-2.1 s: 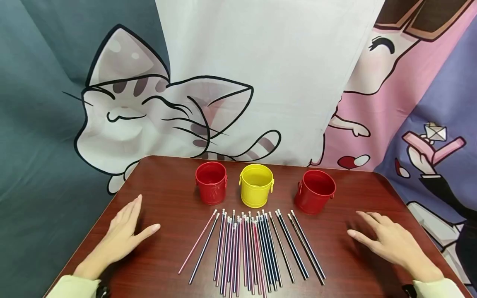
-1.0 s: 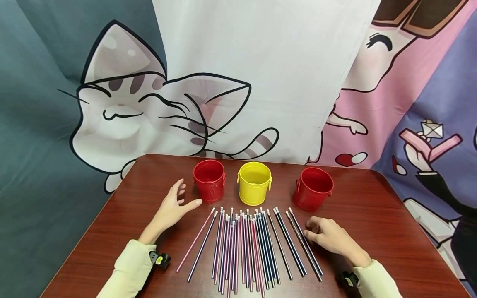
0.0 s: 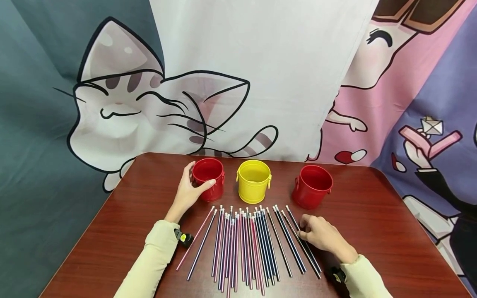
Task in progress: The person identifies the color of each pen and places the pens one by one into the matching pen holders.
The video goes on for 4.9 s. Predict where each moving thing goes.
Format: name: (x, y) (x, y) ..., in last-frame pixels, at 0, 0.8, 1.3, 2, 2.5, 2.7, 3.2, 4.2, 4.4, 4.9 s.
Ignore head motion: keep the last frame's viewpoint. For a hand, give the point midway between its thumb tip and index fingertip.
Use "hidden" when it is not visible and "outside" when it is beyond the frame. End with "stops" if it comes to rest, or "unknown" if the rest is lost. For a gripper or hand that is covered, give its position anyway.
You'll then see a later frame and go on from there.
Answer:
dark blue striped pencil: (303, 238) (306, 237) (306, 236) (301, 212) (295, 200) (290, 197) (269, 178) (218, 149) (213, 149) (210, 161)
right hand: (300, 233) (305, 236) (304, 233) (303, 211) (296, 201) (290, 197) (270, 180) (217, 150) (212, 150) (210, 162)

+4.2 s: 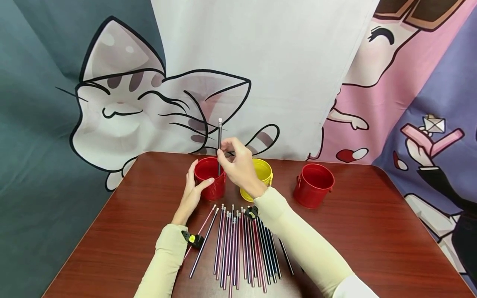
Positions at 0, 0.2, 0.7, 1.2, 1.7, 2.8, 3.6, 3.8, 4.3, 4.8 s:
dark blue striped pencil: (220, 147) (214, 148) (212, 160) (213, 169) (212, 171) (219, 171) (218, 167) stops
right hand: (219, 148) (213, 149) (211, 161) (212, 172) (211, 176) (218, 179) (244, 199) (258, 204) (284, 213) (292, 223)

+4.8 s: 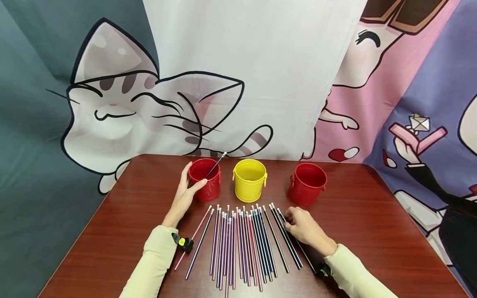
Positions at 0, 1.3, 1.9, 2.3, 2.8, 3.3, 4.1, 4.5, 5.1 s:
black striped pencil: (297, 240) (294, 224) (278, 199) (272, 175) (265, 156) (264, 157) (264, 171) (264, 171) (253, 164)
left hand: (197, 172) (236, 179) (243, 176) (246, 172) stops
right hand: (286, 222) (288, 211) (276, 187) (273, 164) (267, 146) (268, 150) (265, 170) (265, 171) (272, 176)

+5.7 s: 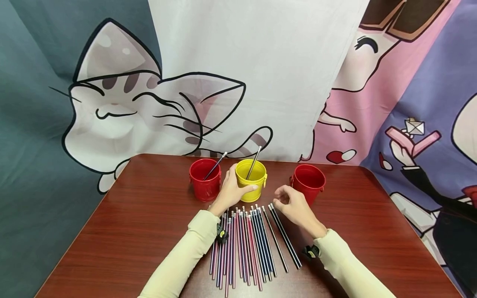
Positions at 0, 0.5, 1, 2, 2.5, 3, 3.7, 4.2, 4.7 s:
dark blue striped pencil: (286, 235) (286, 235) (286, 235) (288, 236) (288, 235) (280, 221) (242, 179) (220, 153) (209, 160)
left hand: (247, 175) (245, 175) (242, 176) (209, 165) (199, 169) stops
right hand: (275, 200) (278, 215) (279, 221) (283, 223) (278, 221) (274, 207) (242, 170) (221, 146) (208, 154)

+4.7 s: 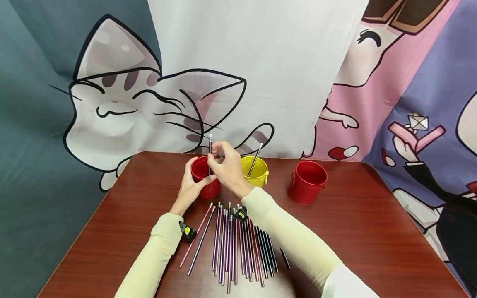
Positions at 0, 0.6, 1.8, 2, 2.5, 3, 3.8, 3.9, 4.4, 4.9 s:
dark blue striped pencil: (210, 157) (209, 168) (204, 161) stops
dark striped pencil: (284, 235) (284, 235) (284, 235) (284, 235) (284, 235) (284, 232) (284, 232) (284, 232) (283, 220) (276, 195)
left hand: (204, 167) (203, 167) (204, 168) (204, 167) (203, 167) (203, 168) (206, 162) (209, 162) (241, 173) (247, 168)
right hand: (209, 152) (208, 168) (237, 179) (253, 185) (272, 209) (279, 224) (281, 228) (281, 228) (278, 213) (276, 189)

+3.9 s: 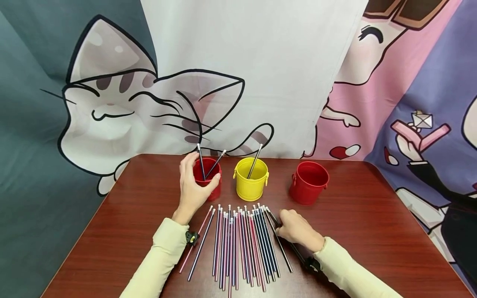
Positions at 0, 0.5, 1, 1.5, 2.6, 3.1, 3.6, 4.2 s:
dark striped pencil: (285, 236) (284, 224) (276, 198) (273, 179) (267, 148) (263, 163) (262, 172) (263, 174)
left hand: (208, 165) (240, 176) (246, 170) stops
right hand: (282, 231) (279, 216) (276, 191) (273, 176) (268, 147) (264, 165) (261, 173) (261, 171)

